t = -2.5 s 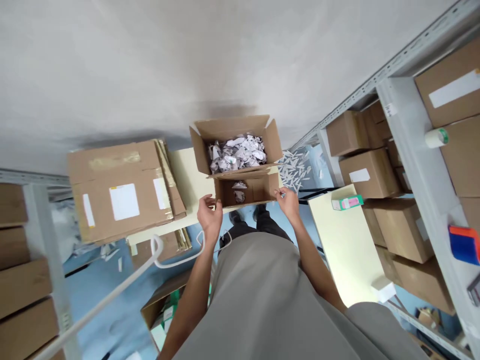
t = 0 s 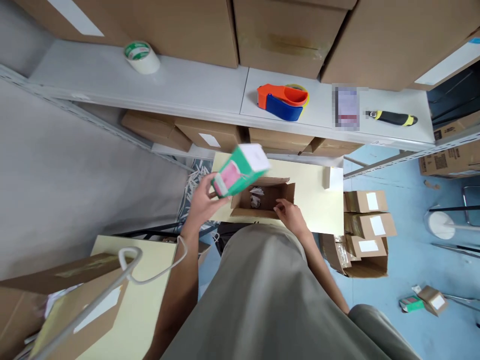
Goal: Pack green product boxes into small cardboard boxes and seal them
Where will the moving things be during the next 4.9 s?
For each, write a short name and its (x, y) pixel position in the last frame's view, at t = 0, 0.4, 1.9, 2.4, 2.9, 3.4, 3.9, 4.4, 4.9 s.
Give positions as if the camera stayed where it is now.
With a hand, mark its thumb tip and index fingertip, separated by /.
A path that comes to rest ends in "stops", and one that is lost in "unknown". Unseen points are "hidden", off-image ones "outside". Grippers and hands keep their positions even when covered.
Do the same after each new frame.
small cardboard box: (263, 198) (263, 194) (263, 196) (224, 212) (98, 335) outside (81, 356) outside outside
green product box: (241, 170) (262, 197) (262, 195) (222, 211) outside outside stops
left hand: (230, 196)/(222, 175) (240, 206)/(249, 188) (228, 191)/(222, 188) (191, 220)/(194, 221) outside/(92, 359) outside (42, 355)/(42, 345) outside (95, 355)/(90, 338)
right hand: (275, 208)/(273, 202) (279, 206)/(285, 182) (293, 194)/(296, 199) (256, 197)/(265, 201) (129, 279)/(150, 271) (98, 304)/(115, 295) (86, 309)/(102, 299) outside/(37, 344) (88, 334)/(80, 328)

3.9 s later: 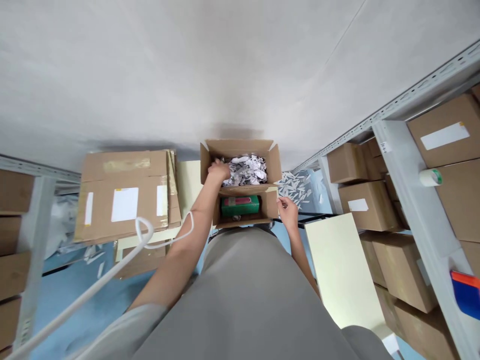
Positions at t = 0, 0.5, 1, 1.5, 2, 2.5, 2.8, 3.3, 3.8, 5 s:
small cardboard box: (245, 206) (243, 208) (243, 208) (243, 208) (243, 208) (239, 209) (241, 209) (243, 206) (289, 233) (373, 292)
green product box: (240, 205) (240, 205) (240, 205) (240, 205) (240, 205) (240, 205) (240, 205) (238, 203) (295, 231) (394, 296)
large crumpled white paper: hidden (247, 178) (246, 198) (244, 203) (241, 204) (235, 204) (235, 204) (238, 212) (282, 238) (359, 283)
crumpled white paper scrap: hidden hidden hidden hidden hidden (254, 198) (250, 205) (254, 211) (294, 243) (367, 301)
left hand: (229, 174)/(227, 168) (239, 186)/(245, 175) (237, 209)/(243, 198) (240, 203)/(243, 193) (235, 207)/(238, 199) (225, 210)/(226, 203) (222, 211)/(224, 204) (216, 213)/(212, 215) (264, 220)/(260, 222) (353, 265)/(358, 262)
right hand: (277, 199)/(275, 200) (273, 197)/(274, 193) (259, 204)/(257, 195) (246, 177)/(244, 170) (237, 176)/(234, 176) (263, 201)/(263, 199) (257, 209)/(255, 206) (275, 209)/(274, 211) (312, 250)/(310, 252) (374, 312)/(371, 309)

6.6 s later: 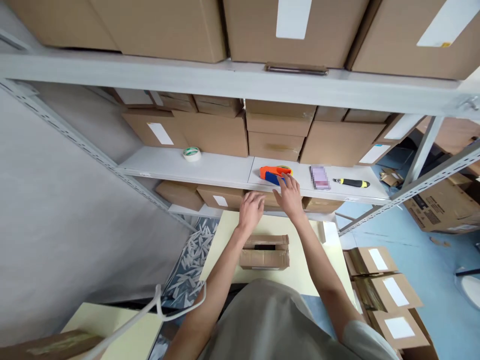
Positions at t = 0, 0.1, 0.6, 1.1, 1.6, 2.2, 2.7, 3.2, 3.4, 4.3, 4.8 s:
orange and blue tape dispenser: (275, 175) (275, 175) (269, 208) (265, 243) (263, 256) (266, 257) (263, 254) (270, 243) (268, 242) (265, 248) (266, 247)
left hand: (262, 201)/(268, 198) (265, 191)/(271, 187) (254, 234)/(253, 231) (262, 261)/(261, 260) (252, 242)/(254, 247) (255, 248)/(255, 251) (252, 251)/(252, 254) (240, 240)/(239, 246) (241, 240)/(239, 247) (245, 246)/(245, 251) (248, 247)/(244, 249)
right hand: (276, 189)/(276, 177) (274, 181)/(275, 172) (267, 217)/(272, 210) (262, 252)/(261, 249) (263, 269)/(265, 262) (266, 263)/(271, 260) (262, 260)/(273, 259) (269, 247)/(282, 247) (266, 245)/(279, 245) (259, 251)/(273, 251) (259, 254)/(272, 251)

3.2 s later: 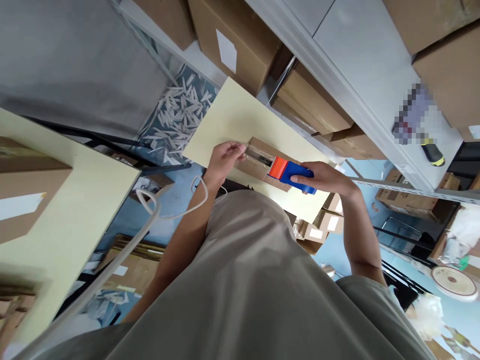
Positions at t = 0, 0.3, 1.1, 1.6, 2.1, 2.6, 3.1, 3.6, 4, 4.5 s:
orange and blue tape dispenser: (291, 174) (285, 168) (272, 168) (275, 170) (333, 197) (305, 188) stops
left hand: (247, 145)/(241, 149) (245, 143)/(239, 149) (244, 149)/(241, 153) (248, 153)/(242, 152) (249, 152)/(241, 150) (248, 152)/(241, 150) (247, 151)/(240, 149) (260, 164)/(245, 152) (248, 154)/(245, 152) (239, 171)/(234, 159)
right hand: (289, 179)/(298, 182) (280, 171)/(292, 175) (263, 168)/(276, 173) (264, 172)/(276, 174) (319, 195)/(327, 202) (295, 188)/(303, 188) (295, 185)/(300, 186) (281, 171)/(289, 171) (293, 174)/(287, 171) (284, 187)/(286, 178)

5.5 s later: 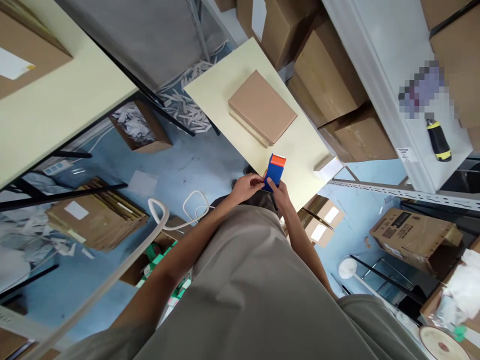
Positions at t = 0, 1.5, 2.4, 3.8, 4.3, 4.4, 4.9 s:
small cardboard box: (263, 108) (263, 108) (263, 108) (263, 108) (263, 108) (263, 108) (269, 93)
orange and blue tape dispenser: (275, 171) (272, 185) (279, 184) (283, 160) (281, 157) (279, 157) (272, 156)
left hand: (264, 183)/(264, 180) (267, 174)/(263, 175) (272, 172)/(267, 174) (255, 134)/(254, 134) (254, 128)/(251, 126) (255, 125)/(249, 119) (272, 117)/(260, 105)
right hand: (268, 177)/(265, 179) (272, 194)/(277, 193) (279, 194)/(285, 195) (279, 167)/(285, 164) (275, 165)/(279, 164) (273, 163)/(277, 162) (263, 164)/(267, 161)

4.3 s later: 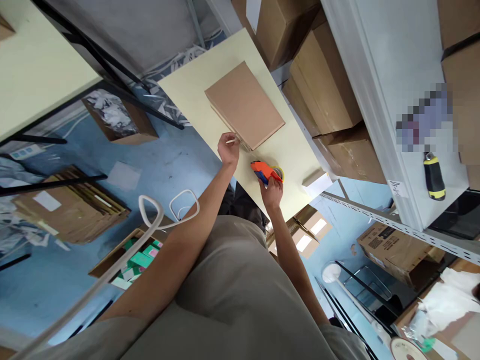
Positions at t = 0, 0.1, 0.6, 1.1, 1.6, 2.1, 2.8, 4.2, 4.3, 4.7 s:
small cardboard box: (245, 106) (245, 106) (249, 104) (250, 107) (252, 106) (247, 116) (249, 118) (249, 114) stops
orange and blue tape dispenser: (266, 172) (264, 171) (255, 170) (271, 188) (288, 145) (253, 155) (245, 166) (283, 177) (287, 173) (281, 156)
left hand: (239, 137)/(237, 134) (241, 134)/(235, 126) (257, 130)/(245, 114) (251, 129)/(232, 101) (250, 130)/(236, 102) (229, 121)/(236, 88) (269, 140)/(278, 111) (258, 157)/(267, 143) (259, 158)/(266, 144) (262, 158)/(266, 146)
right hand: (260, 179)/(265, 177) (258, 177)/(263, 175) (247, 177)/(252, 173) (264, 193)/(268, 192) (285, 149)/(287, 149) (256, 163)/(254, 159) (241, 176)/(243, 172) (274, 181)/(281, 176) (281, 175)/(287, 172) (275, 155)/(279, 158)

